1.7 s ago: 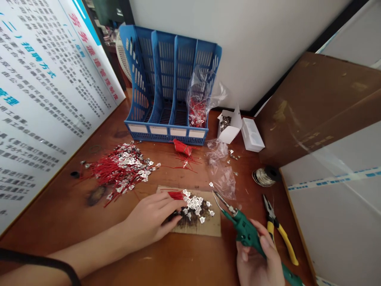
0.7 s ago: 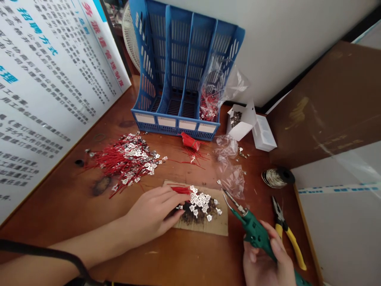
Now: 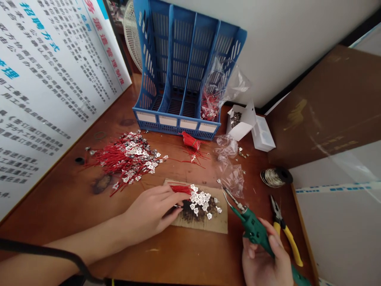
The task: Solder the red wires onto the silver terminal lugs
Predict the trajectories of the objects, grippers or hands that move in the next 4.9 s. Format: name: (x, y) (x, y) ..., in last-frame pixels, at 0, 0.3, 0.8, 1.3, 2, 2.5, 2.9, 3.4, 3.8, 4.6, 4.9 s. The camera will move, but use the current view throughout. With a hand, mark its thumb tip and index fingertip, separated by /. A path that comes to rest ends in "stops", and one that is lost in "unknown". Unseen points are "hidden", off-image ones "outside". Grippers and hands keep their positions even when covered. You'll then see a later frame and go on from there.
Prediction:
green soldering gun: (257, 231) (256, 231) (257, 232) (257, 234) (231, 238) (219, 237) stops
left hand: (182, 206)/(190, 200) (173, 190)/(183, 181) (177, 181)/(189, 173) (173, 176)/(187, 160) (161, 196)/(177, 181) (159, 198)/(177, 181) (161, 203)/(180, 184) stops
right hand: (270, 234)/(261, 222) (269, 234)/(261, 223) (270, 235)/(259, 222) (273, 237)/(260, 222) (244, 239)/(236, 223) (226, 237)/(219, 220) (222, 234)/(218, 222) stops

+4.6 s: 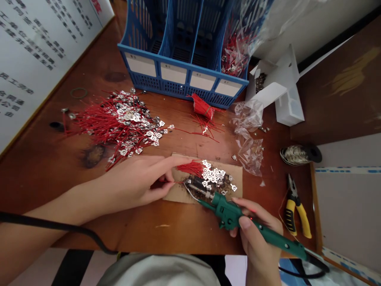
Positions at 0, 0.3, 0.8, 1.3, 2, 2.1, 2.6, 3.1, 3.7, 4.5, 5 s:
green soldering gun: (232, 214) (232, 215) (231, 215) (231, 215) (231, 216) (231, 216) (236, 217) (257, 215) (270, 210) (259, 207) (285, 214)
left hand: (167, 181)/(193, 161) (168, 182)/(193, 161) (168, 181)/(192, 162) (168, 182)/(193, 162) (168, 181)/(192, 162) (167, 181)/(192, 163) (167, 180)/(192, 161) (167, 179)/(192, 160) (169, 178)/(192, 163) (69, 106)/(81, 85) (213, 192)/(211, 200)
right hand: (238, 216)/(232, 200) (238, 215)/(233, 199) (237, 217)/(232, 201) (236, 216)/(233, 202) (235, 216)/(234, 203) (236, 217)/(233, 202) (243, 216)/(239, 202) (273, 216)/(261, 202) (285, 210)/(273, 199) (272, 210)/(259, 198) (305, 215)/(281, 199)

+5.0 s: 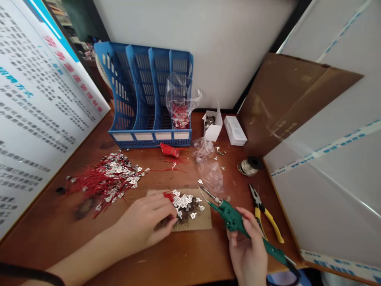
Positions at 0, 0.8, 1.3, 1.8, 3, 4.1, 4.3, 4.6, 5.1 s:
green soldering gun: (236, 222) (243, 219) (241, 218) (239, 217) (237, 216) (235, 218) (234, 217) (231, 216) (231, 216)
left hand: (172, 214)/(172, 222) (192, 213)/(204, 206) (160, 208)/(174, 202) (155, 213)/(168, 212) (153, 197)/(161, 183) (144, 192)/(156, 177) (138, 193)/(149, 180) (141, 204)/(149, 188) (141, 209)/(156, 194)
right hand: (242, 217)/(237, 210) (254, 217)/(244, 210) (251, 216)/(243, 210) (246, 214)/(243, 209) (244, 216)/(241, 210) (241, 217)/(238, 208) (239, 216)/(237, 208) stops

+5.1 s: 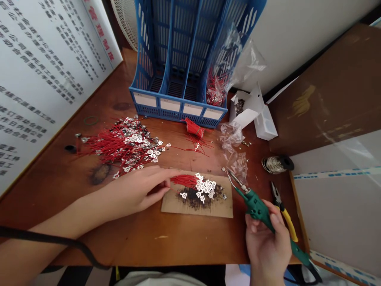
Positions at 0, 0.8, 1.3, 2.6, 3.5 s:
green soldering gun: (260, 210) (242, 223) (230, 224) (228, 223) (230, 221)
right hand: (270, 213)/(263, 203) (252, 223)/(243, 207) (238, 222)/(229, 208) stops

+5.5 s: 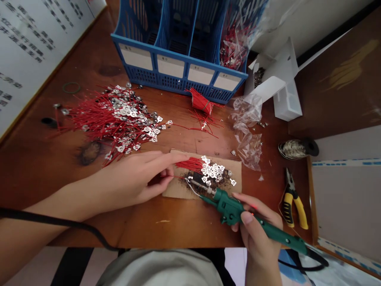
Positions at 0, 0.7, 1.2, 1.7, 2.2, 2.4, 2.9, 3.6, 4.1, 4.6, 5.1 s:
green soldering gun: (233, 211) (233, 210) (232, 210) (232, 210) (232, 210) (232, 210) (232, 210) (232, 210) (234, 211) (233, 211) (245, 212)
right hand: (241, 210)/(234, 195) (238, 211)/(234, 197) (238, 211)/(235, 196) (238, 212)/(236, 197) (236, 212)/(234, 197) (237, 212)/(235, 198) (237, 212)/(235, 198) (237, 212)/(235, 198) (239, 212)/(235, 198) (239, 212)/(235, 198) (256, 210)/(249, 196)

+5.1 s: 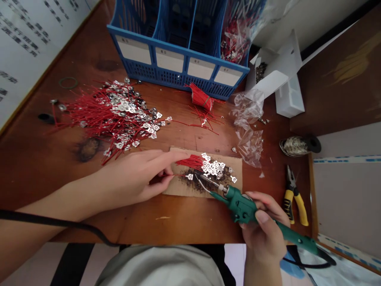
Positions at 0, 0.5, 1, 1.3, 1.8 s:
green soldering gun: (245, 208) (256, 207) (271, 200) stops
left hand: (167, 172)/(191, 156) (167, 173)/(190, 155) (167, 169)/(190, 156) (167, 164)/(188, 152) (51, 109)/(36, 69)
right hand: (256, 207)/(249, 192) (267, 206)/(256, 192) (283, 201)/(274, 189) (286, 202)/(273, 190) (294, 201)/(273, 187)

